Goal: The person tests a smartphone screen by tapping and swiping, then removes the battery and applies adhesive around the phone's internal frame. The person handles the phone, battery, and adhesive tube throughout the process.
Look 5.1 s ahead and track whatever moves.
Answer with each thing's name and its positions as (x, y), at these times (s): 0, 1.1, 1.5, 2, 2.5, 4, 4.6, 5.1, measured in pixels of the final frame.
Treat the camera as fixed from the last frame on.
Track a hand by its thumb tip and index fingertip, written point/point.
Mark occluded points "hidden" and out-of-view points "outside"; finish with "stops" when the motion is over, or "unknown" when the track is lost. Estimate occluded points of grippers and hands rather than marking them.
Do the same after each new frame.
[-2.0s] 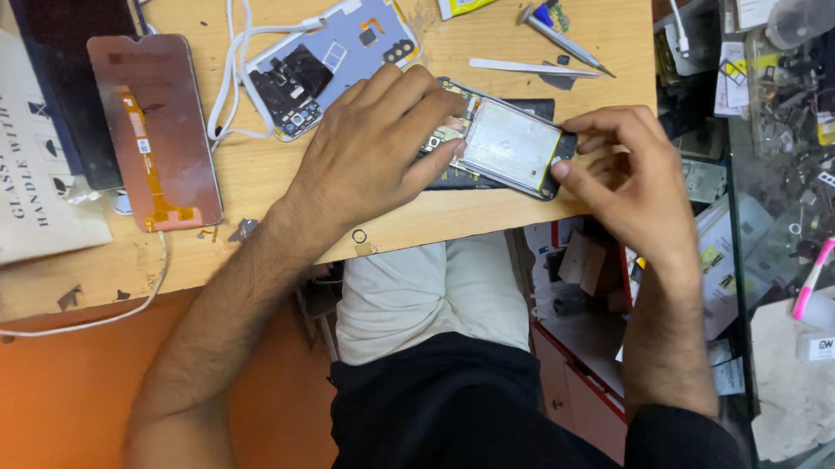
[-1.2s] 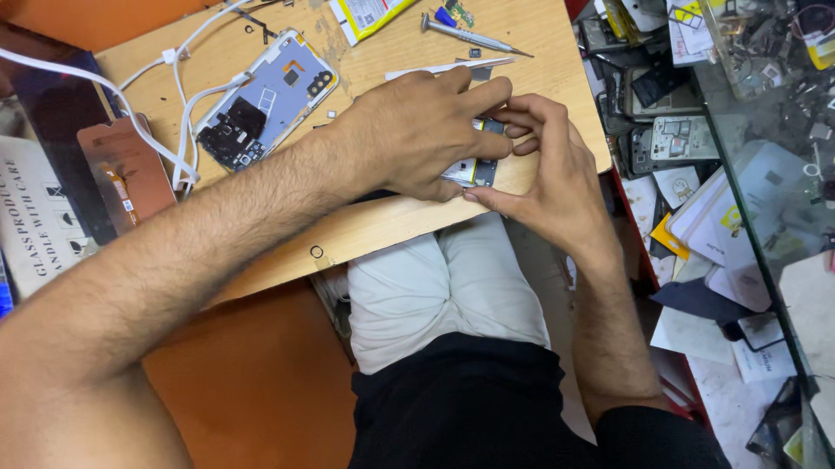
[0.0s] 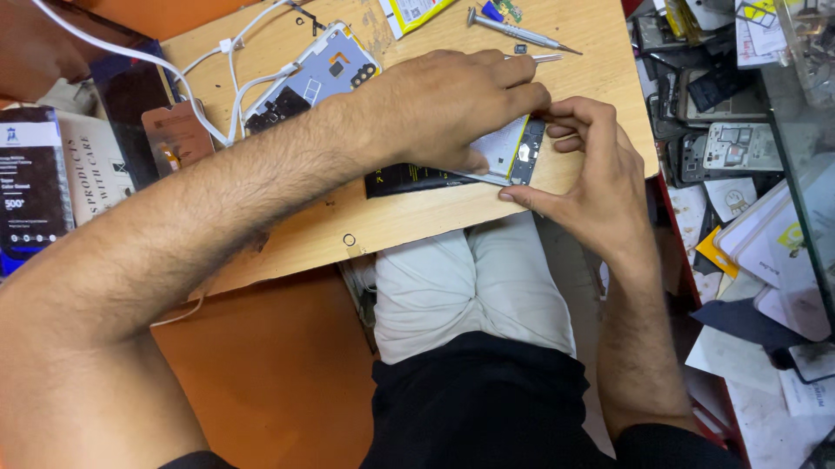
opened smartphone frame: (496, 163) (462, 137) (466, 137) (466, 137) (466, 137) (454, 148) (454, 148) (446, 138)
silver phone battery: (498, 146) (598, 117) (588, 121) (589, 119) (590, 119) (250, 39) stops
white USB cable: (239, 102) (239, 102) (239, 102) (239, 102) (239, 102) (208, 41) (144, 77) (166, 79)
left hand: (480, 162)/(532, 102) (401, 149)/(400, 141) (402, 158)/(403, 148) (405, 152)/(404, 148) (404, 155)/(406, 148) (220, 44)/(217, 47) (250, 48)/(239, 49) (356, 128)/(346, 104)
right hand: (498, 196)/(560, 106) (596, 131)/(646, 110) (589, 141)/(630, 119) (591, 144)/(629, 119) (593, 142)/(629, 118) (302, 45)/(304, 38) (304, 59)/(289, 57) (436, 132)/(430, 118)

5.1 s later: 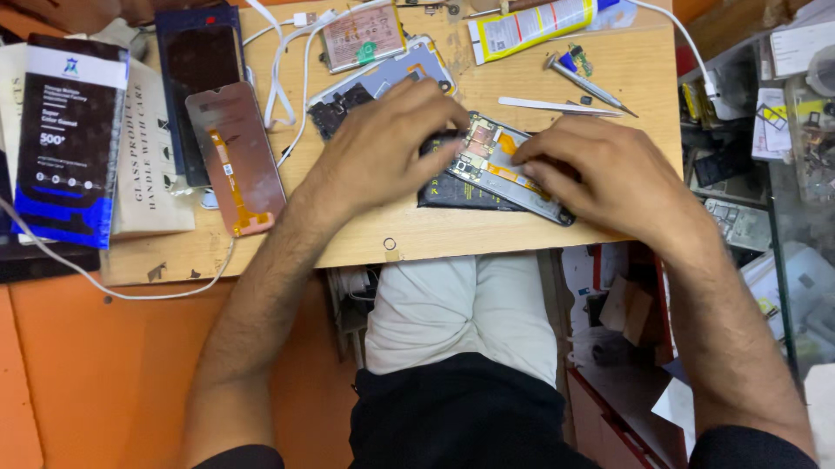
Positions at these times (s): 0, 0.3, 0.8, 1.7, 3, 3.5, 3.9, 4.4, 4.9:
opened smartphone frame: (511, 169) (511, 180) (515, 184) (509, 181) (536, 161) (527, 152) (521, 161) (517, 161) (511, 160)
copper-backed display panel with blue tab: hidden hidden hidden hidden (460, 155) (468, 142) (467, 157) (473, 170) (464, 167)
left hand: (447, 147)/(443, 122) (450, 170)/(461, 150) (440, 166)/(457, 150) (432, 162)/(450, 144) (484, 203)/(474, 75) (489, 194)/(485, 81) (489, 206)/(491, 89) (491, 212)/(497, 102) (487, 208)/(483, 102)
right hand: (528, 169)/(523, 155) (505, 169)/(497, 160) (497, 186)/(494, 168) (493, 183)/(485, 164) (552, 220)/(574, 149) (540, 217)/(556, 154) (530, 217)/(555, 157) (524, 205)/(536, 166) (545, 207)/(560, 175)

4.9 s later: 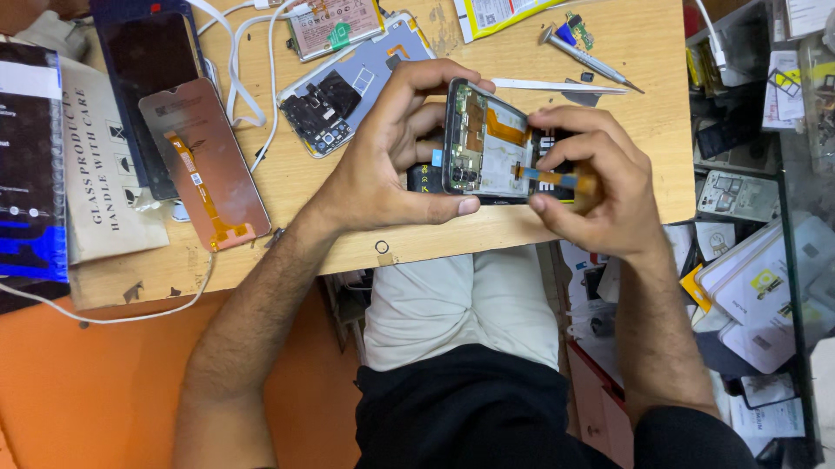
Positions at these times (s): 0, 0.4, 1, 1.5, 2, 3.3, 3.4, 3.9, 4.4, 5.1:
opened smartphone frame: (492, 143) (482, 138) (489, 129) (663, 77) (547, 120) (602, 167) (602, 170) (604, 173) (496, 163) (484, 165)
copper-backed display panel with blue tab: (441, 163) (421, 165) (463, 175) (430, 134) (351, 136) (401, 231) (399, 228) (390, 228) (374, 233) (384, 120)
left hand: (468, 206)/(458, 88) (456, 199)/(445, 75) (455, 184)/(446, 58) (384, 129)/(407, 43) (237, 129)/(332, 32) (337, 232)/(382, 152) (338, 228)/(381, 150) (322, 229)/(372, 150) (299, 248)/(350, 154) (338, 207)/(307, 115)
right hand: (529, 196)/(545, 163) (511, 221)/(524, 174) (530, 218)/(543, 166) (725, 119)/(652, 52) (632, 116)/(571, 112) (625, 188)/(666, 159) (607, 176)/(663, 136) (569, 149)/(607, 112) (456, 155)/(463, 117) (418, 194)/(390, 88)

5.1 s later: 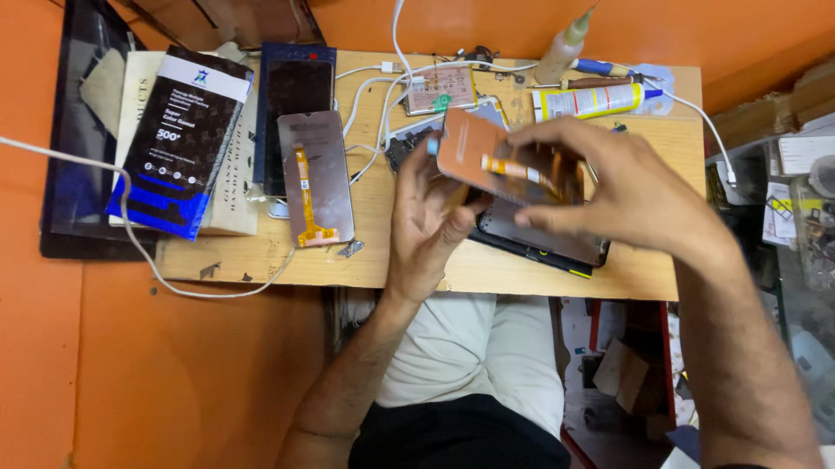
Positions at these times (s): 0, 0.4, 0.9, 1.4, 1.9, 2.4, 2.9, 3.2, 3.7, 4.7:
opened smartphone frame: (545, 231) (545, 231) (545, 231) (545, 231) (545, 231) (545, 231) (585, 233) (583, 234) (577, 239) (574, 245)
copper-backed display panel with blue tab: (509, 162) (427, 82) (451, 98) stops
yellow and white adhesive tube: (590, 100) (590, 100) (593, 96) (695, 321) (650, 382) (720, 438) (729, 342) (711, 226) (629, 183) (621, 191)
small blue tube cap: (655, 92) (655, 92) (612, 205) (571, 312) (547, 360) (516, 348) (507, 223) (538, 281) (548, 298) (546, 300)
left hand: (461, 219)/(436, 146) (460, 216)/(443, 186) (462, 213)/(453, 196) (575, 339)/(554, 295) (574, 362)/(548, 356) (525, 303)/(501, 365) (560, 242)/(513, 220) (560, 275)/(531, 256) (553, 271)/(522, 273) (555, 269)/(520, 276)
right hand: (519, 226)/(517, 140) (446, 127)/(434, 68) (609, 110)/(612, 77) (670, 320)/(694, 298) (657, 399)/(615, 375) (763, 453)/(697, 413) (781, 347)/(721, 329) (727, 223)/(682, 222) (632, 163)/(586, 181) (612, 171)/(570, 184)

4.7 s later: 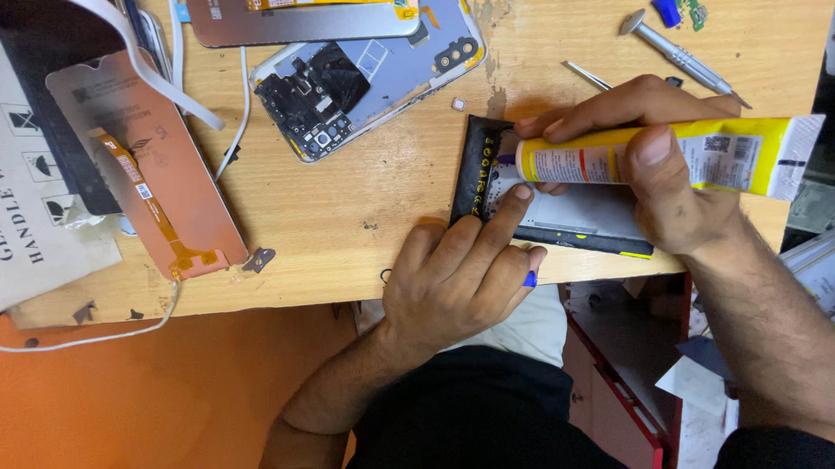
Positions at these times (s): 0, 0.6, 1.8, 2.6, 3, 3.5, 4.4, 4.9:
yellow and white adhesive tube: (659, 156) (655, 155) (660, 142) (672, 132) (685, 124) (707, 124) (774, 145) (813, 156)
right hand: (648, 146)/(569, 128) (647, 144)/(568, 129) (652, 129)/(577, 108) (663, 110)/(594, 99) (681, 100)/(605, 95) (710, 90)/(628, 102) (796, 111)/(697, 118) outside/(735, 126)

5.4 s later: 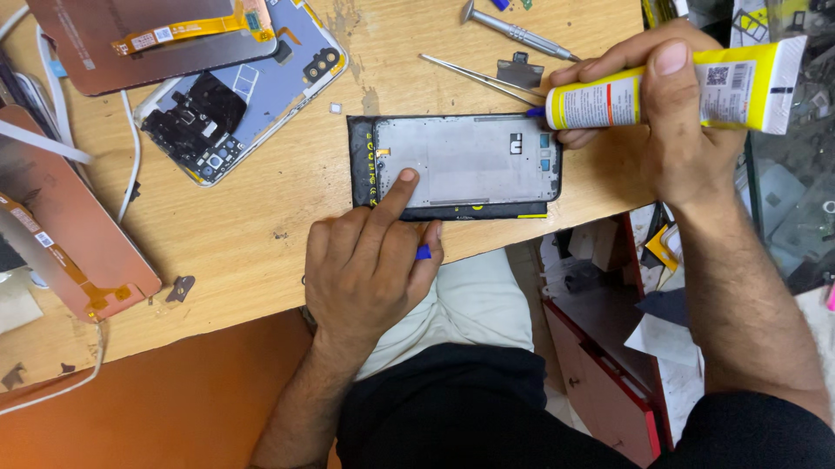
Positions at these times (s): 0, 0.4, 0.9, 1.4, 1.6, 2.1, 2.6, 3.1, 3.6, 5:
opened smartphone frame: (467, 160) (470, 159) (467, 158) (459, 160) (451, 154) (453, 141) (457, 143) (456, 143) (454, 146) (459, 158)
yellow and white adhesive tube: (665, 94) (697, 100) (717, 109) (661, 189) (574, 182) (485, 195) (482, 196) (479, 197) (469, 203) (473, 237)
small blue tube cap: (423, 253) (424, 251) (424, 250) (380, 241) (358, 226) (359, 223) (361, 225) (362, 224) (361, 224) (398, 244)
left hand: (435, 219)/(405, 239) (437, 218)/(408, 239) (436, 218)/(406, 239) (411, 231)/(370, 238) (393, 223)/(346, 220) (393, 222)/(348, 218) (394, 222)/(350, 218) (395, 224)/(348, 220) (394, 224)/(347, 217) (392, 222)/(372, 231)
right hand: (670, 59)/(604, 80) (706, 65)/(637, 79) (730, 77)/(663, 100) (703, 176)/(638, 162) (592, 161)/(530, 157) (468, 172)/(441, 159) (462, 171)/(439, 156) (455, 172)/(434, 158) (440, 181)/(426, 165) (433, 209)/(431, 195)

